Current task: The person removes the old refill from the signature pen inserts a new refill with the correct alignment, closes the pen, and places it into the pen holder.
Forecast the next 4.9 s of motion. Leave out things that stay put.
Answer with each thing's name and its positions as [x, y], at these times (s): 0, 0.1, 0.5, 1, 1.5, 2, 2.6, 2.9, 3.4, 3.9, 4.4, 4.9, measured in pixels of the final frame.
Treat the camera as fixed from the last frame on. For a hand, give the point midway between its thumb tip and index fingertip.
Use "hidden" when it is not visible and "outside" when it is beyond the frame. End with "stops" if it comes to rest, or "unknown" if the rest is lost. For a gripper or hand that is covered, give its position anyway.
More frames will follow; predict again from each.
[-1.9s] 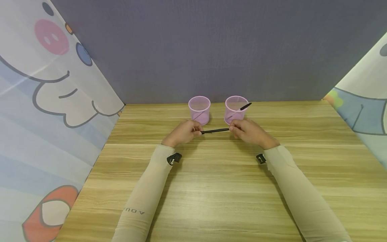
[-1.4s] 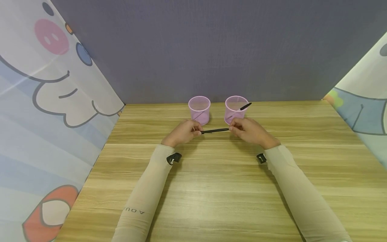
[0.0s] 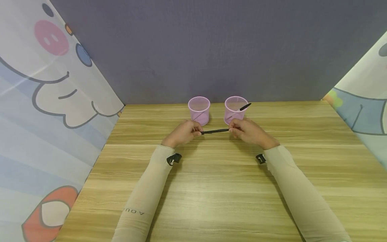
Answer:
black pen barrel: [209, 132] [209, 132] [209, 132] [209, 132] [209, 131] [209, 128] [209, 126] [209, 125] [210, 125] [209, 124] stops
black pen grip section with refill: [223, 130] [223, 130] [223, 130] [224, 130] [224, 130] [223, 127] [224, 125] [224, 125] [224, 124] [225, 124] [226, 121] [227, 120]
left hand: [201, 134] [201, 134] [201, 134] [201, 134] [201, 133] [201, 130] [202, 128] [202, 127] [202, 126] [202, 125] [202, 123] [201, 122]
right hand: [232, 132] [232, 132] [232, 132] [232, 132] [232, 131] [232, 129] [232, 127] [233, 127] [233, 126] [234, 126] [235, 123] [237, 121]

